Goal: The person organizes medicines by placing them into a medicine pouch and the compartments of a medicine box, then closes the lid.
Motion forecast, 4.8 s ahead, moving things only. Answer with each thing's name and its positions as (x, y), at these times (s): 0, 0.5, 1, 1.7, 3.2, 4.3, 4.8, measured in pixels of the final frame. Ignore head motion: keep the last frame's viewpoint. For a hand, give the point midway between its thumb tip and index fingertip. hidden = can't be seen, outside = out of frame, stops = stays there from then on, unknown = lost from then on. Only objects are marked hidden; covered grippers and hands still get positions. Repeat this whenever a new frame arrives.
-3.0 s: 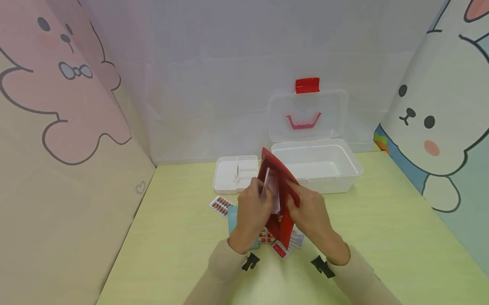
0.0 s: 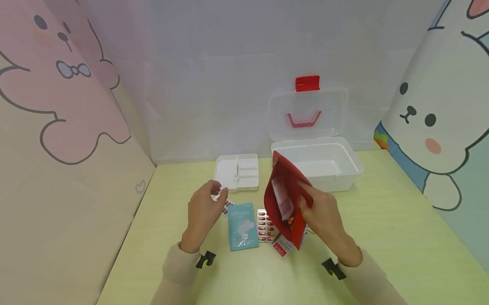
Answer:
white flat packet: (283, 198) (284, 198) (283, 199) (283, 200) (283, 200) (280, 212) hidden
blister pack of orange and dark capsules: (227, 206) (227, 206) (224, 203) (223, 204) (223, 192) (270, 200) (281, 204)
left hand: (223, 189) (215, 192) (220, 197) (223, 201) (218, 184) (269, 188) (281, 189)

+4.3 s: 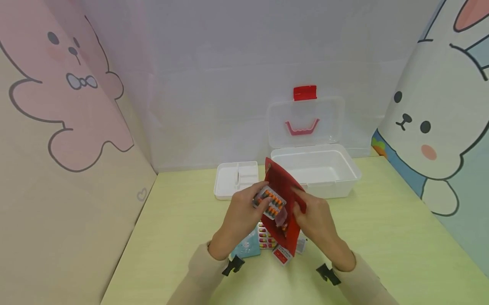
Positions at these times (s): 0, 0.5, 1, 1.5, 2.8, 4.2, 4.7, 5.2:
white flat packet: (280, 217) hidden hidden hidden hidden (278, 208) (283, 205) (286, 205)
blister pack of orange and dark capsules: (270, 202) (281, 206) (280, 207) (281, 208) hidden (289, 218) (294, 217) (297, 217)
left hand: (270, 193) (281, 193) (279, 191) (279, 193) (278, 203) (278, 194) (248, 197) (243, 214)
right hand: (292, 196) (292, 198) (293, 198) (292, 198) (287, 201) (299, 197) (305, 194) (308, 194)

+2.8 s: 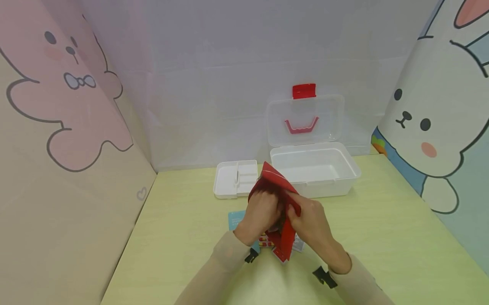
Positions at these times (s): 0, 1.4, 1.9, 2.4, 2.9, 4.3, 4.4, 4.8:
red medicine pouch: (283, 202) (289, 202) (293, 202) stops
light blue sachet: (236, 220) (236, 220) (236, 220) (236, 220) (244, 232) (236, 222) (234, 218) (229, 206)
left hand: (277, 202) (276, 193) (247, 196) (242, 213) (237, 224) (226, 217) (224, 213) (218, 203)
right hand: (286, 200) (298, 195) (304, 193) stops

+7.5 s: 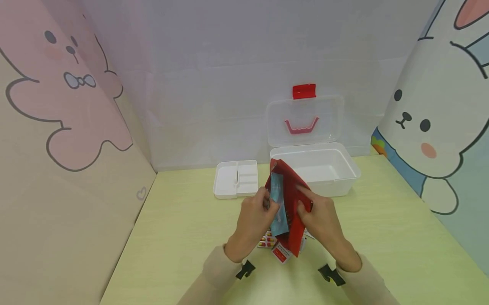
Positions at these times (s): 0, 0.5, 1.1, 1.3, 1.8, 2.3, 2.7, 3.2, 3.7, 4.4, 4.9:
red medicine pouch: (290, 205) (289, 205) (288, 205) (288, 205) (288, 205) (291, 204) (295, 201) (308, 199) (316, 200) (314, 202) (313, 202)
white flat packet: hidden hidden hidden hidden hidden (278, 208) (283, 205) (297, 203) (303, 203) (301, 205) (300, 206)
light blue sachet: (279, 204) (280, 206) (282, 209) (282, 211) (283, 212) (285, 204) (291, 201) (304, 199) (311, 200) (309, 202) (308, 202)
blister pack of red and yellow capsules: (267, 241) (267, 241) (267, 241) (267, 241) (267, 241) (267, 241) (267, 241) (267, 241) (267, 229) (267, 226) (263, 223)
left hand: (270, 204) (273, 203) (274, 205) (276, 207) (276, 205) (265, 201) (257, 202) (255, 209) (265, 225) (261, 228) (257, 227)
right hand: (297, 195) (295, 196) (292, 198) (291, 198) (294, 197) (300, 195) (307, 192) (320, 191) (329, 191) (326, 193) (325, 193)

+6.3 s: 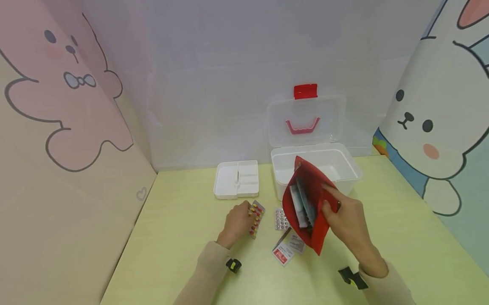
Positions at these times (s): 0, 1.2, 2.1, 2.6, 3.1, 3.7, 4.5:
red medicine pouch: (311, 202) (299, 201) (290, 201) (287, 202) (286, 202) (284, 202) (283, 206)
white flat packet: (298, 206) (287, 204) hidden hidden hidden hidden hidden
light blue sachet: (306, 202) (295, 201) (287, 208) hidden hidden (282, 220) (279, 220)
blister pack of red and yellow capsules: (256, 219) (255, 194) (277, 201) (279, 202) (282, 203) (280, 198) (278, 199)
left hand: (252, 213) (253, 190) (274, 194) (277, 194) (279, 198) stops
right hand: (323, 194) (311, 191) (297, 192) (293, 194) (292, 195) (289, 198) (287, 201)

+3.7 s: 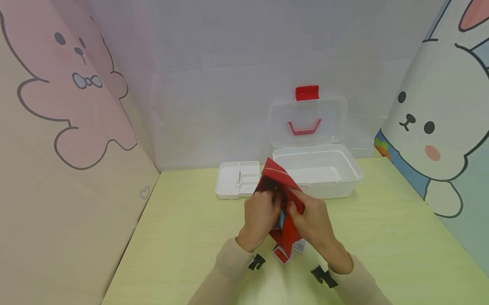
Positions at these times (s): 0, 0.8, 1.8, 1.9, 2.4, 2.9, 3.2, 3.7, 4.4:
red medicine pouch: (284, 202) (283, 206) (286, 203) (286, 203) (284, 208) (280, 221) (283, 226) (280, 223) (272, 194)
white flat packet: hidden hidden (273, 220) (272, 217) (271, 217) (270, 233) (276, 241) hidden hidden
light blue sachet: (282, 219) (280, 219) (278, 213) (277, 210) (277, 212) (275, 229) (281, 239) (294, 240) (290, 198)
blister pack of red and yellow capsules: (280, 197) (278, 198) (280, 203) (280, 202) (280, 206) (273, 220) (278, 230) hidden hidden
left hand: (277, 198) (276, 197) (267, 192) (263, 190) (245, 180) (257, 188) (258, 195) (250, 189) (229, 177)
right hand: (289, 197) (287, 200) (292, 196) (293, 196) (294, 198) (287, 207) (285, 211) (288, 211) (310, 190)

